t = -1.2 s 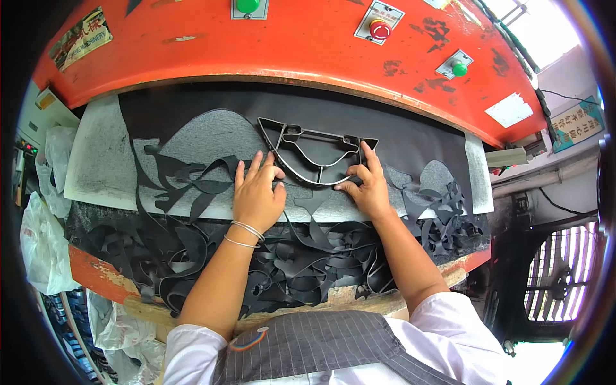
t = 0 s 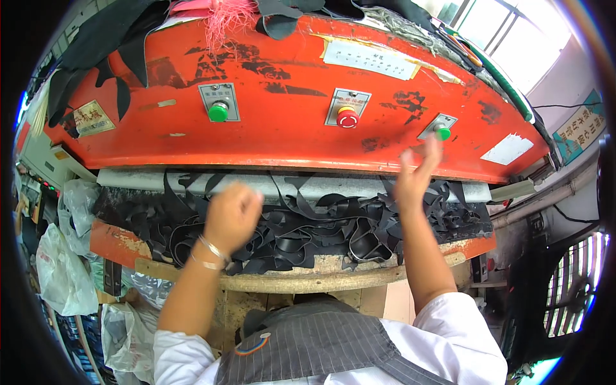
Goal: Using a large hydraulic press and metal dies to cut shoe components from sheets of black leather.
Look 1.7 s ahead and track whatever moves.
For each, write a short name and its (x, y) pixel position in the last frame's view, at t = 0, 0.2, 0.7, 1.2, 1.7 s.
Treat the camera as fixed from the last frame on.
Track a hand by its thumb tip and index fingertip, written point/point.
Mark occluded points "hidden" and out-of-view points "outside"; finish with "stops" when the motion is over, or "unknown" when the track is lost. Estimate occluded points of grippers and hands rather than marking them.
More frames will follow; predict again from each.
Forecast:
large curved metal cutting die: hidden hidden (298, 155) (292, 145) (316, 120)
left hand: (260, 195)/(247, 208) (284, 287)/(280, 283) (281, 274)/(273, 274) (291, 187)/(291, 171) (285, 163)/(282, 151)
right hand: (403, 153)/(428, 135) (308, 298)/(305, 272) (311, 285)/(305, 270) (275, 155)/(275, 154) (345, 111)/(347, 108)

